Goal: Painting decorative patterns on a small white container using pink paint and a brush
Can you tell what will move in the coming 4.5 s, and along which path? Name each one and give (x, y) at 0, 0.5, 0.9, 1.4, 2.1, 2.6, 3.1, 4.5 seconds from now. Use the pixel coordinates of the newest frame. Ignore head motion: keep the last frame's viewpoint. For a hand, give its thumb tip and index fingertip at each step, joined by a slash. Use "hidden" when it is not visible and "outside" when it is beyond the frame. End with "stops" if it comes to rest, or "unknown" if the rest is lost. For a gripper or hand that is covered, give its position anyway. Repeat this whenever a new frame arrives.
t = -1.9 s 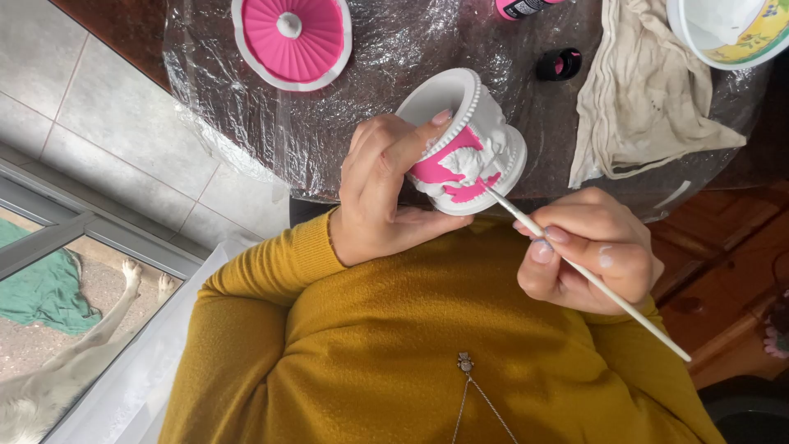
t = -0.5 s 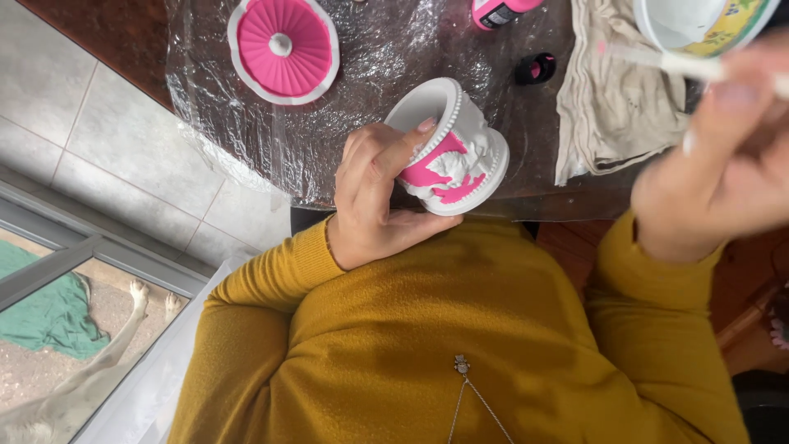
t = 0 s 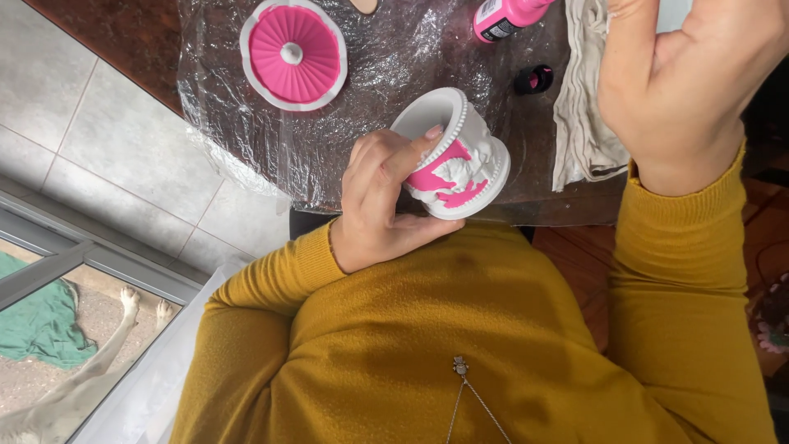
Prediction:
thin white paintbrush: (696, 141) (671, 195) (652, 235) (582, 258) (580, 256) (578, 255) (580, 254) (581, 273)

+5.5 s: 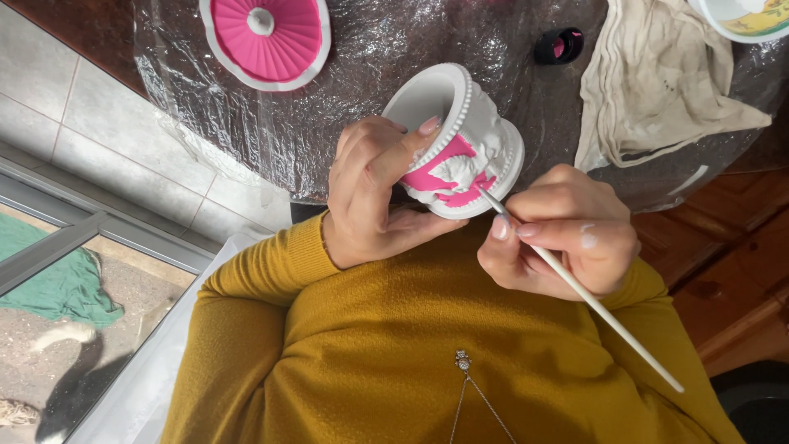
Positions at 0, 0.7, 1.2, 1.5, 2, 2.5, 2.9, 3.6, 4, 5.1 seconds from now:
thin white paintbrush: (579, 289) (586, 289) (595, 286) (593, 274) (593, 291) (583, 298) (598, 288) (564, 307) (559, 304) outside
right hand: (497, 223)/(537, 228) (500, 222)/(528, 227) (510, 218)/(543, 223) (505, 206)/(524, 197) (500, 221)/(518, 225) (498, 230)/(522, 232) (517, 211)/(535, 215) (485, 237)/(507, 239) (481, 232)/(499, 237) outside

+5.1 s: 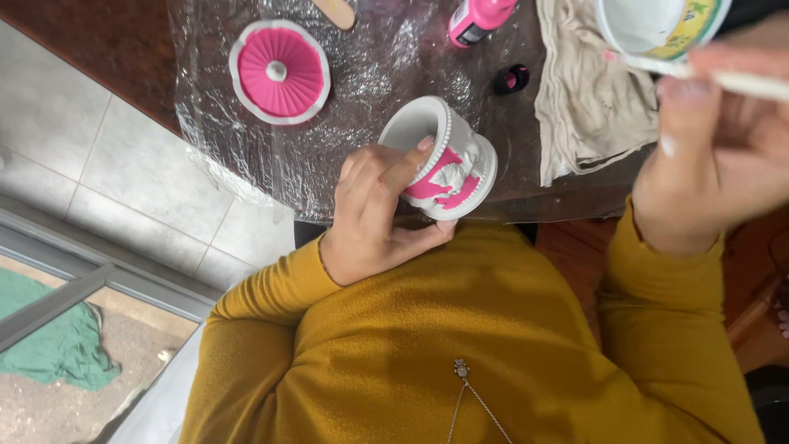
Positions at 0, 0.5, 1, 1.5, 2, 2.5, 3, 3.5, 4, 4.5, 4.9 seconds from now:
thin white paintbrush: (737, 80) (696, 134) (662, 179) (632, 218) (597, 219) (580, 223) (575, 238) (565, 243) stops

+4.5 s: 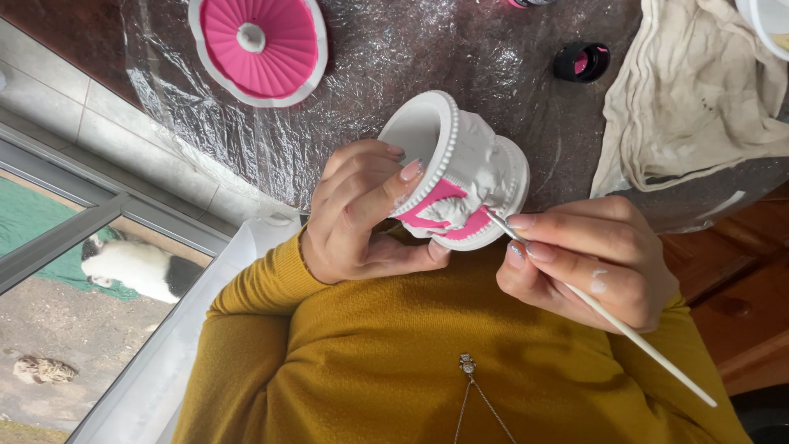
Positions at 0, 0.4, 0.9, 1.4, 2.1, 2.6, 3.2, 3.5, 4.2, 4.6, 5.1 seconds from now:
white embossed container: (457, 171) (458, 172) (458, 172) (457, 173) (458, 175) (458, 174) (460, 176) (461, 177) (475, 220) (483, 281) (533, 343)
thin white paintbrush: (599, 308) (599, 309) (599, 311) (596, 313) (608, 313) (615, 318) (620, 322) (621, 325) (602, 251) (737, 258) hidden
left hand: (453, 247)/(413, 173) (454, 246)/(412, 176) (454, 249)/(411, 176) (451, 248)/(411, 177) (453, 252)/(417, 177) (452, 251)/(418, 178) (455, 250)/(418, 180) (456, 253)/(420, 181) (480, 297)/(386, 258) (220, 235)/(403, 64) outside/(657, 146)
right hand: (517, 252)/(540, 253) (517, 251)/(541, 257) (518, 256)/(542, 258) (512, 259)/(537, 261) (520, 256)/(550, 258) (522, 254)/(550, 258) (523, 257)/(552, 262) (516, 254)/(549, 264) (479, 328)/(600, 142) (551, 360)/(622, 150) unknown

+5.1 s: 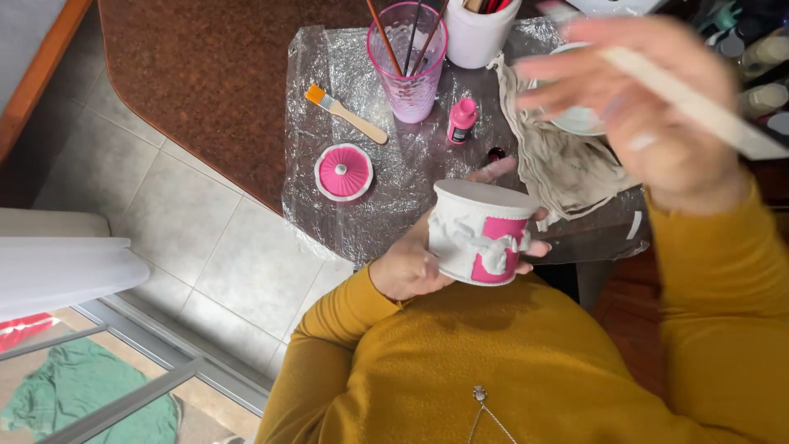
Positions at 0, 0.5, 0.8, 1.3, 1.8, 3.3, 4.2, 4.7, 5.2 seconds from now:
white embossed container: (482, 232) (484, 221) (478, 225) (474, 225) (474, 226) (482, 227) (431, 203) (431, 205) (435, 220)
thin white paintbrush: (666, 85) (656, 187) (640, 175) (623, 167) (621, 171) (638, 176) (496, 55) (536, 70) (508, 149)
left hand: (428, 270)/(517, 161) (464, 268)/(501, 140) (451, 265)/(499, 148) (451, 262)/(497, 154) (454, 266)/(500, 152) (454, 268)/(508, 152) (417, 219)/(443, 155) (414, 221)/(442, 157) (419, 238)/(457, 175)
right hand: (621, 116)/(574, 29) (606, 219)/(557, 230) (547, 221)/(522, 226) (524, 212)/(512, 217) (522, 215)/(506, 219) (581, 202)/(552, 207) (480, 59)/(484, 74) (529, 63)/(511, 81) (463, 184)/(455, 200)

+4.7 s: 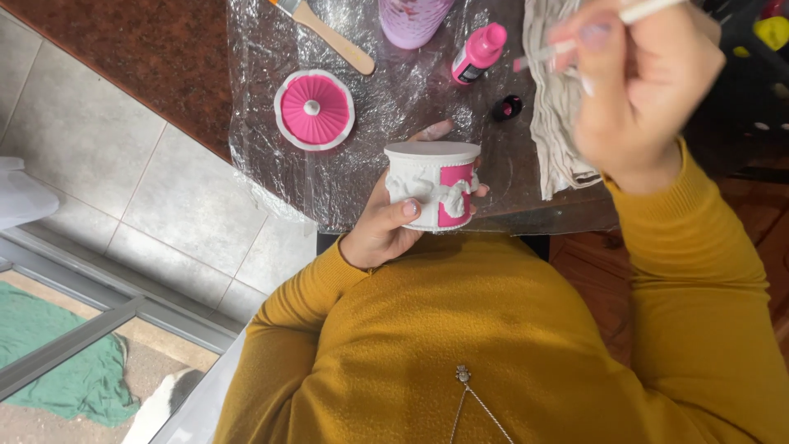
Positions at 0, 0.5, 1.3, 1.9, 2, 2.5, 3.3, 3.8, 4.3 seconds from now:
white embossed container: (433, 186) (436, 204) stops
thin white paintbrush: (604, 27) (551, 132) (539, 135) (536, 136) (535, 136) (535, 136) (535, 135) (536, 135) (554, 127)
left hand: (417, 208)/(447, 124) (421, 230)/(461, 147) (416, 226)/(460, 148) stops
right hand: (605, 16)/(559, 38) (491, 173)/(469, 187) (479, 176)/(461, 189) (472, 175)/(457, 188) (474, 176)/(457, 189) (473, 175)/(458, 188) (478, 174)/(460, 187) (473, 173)/(456, 187) (483, 169)/(465, 178)

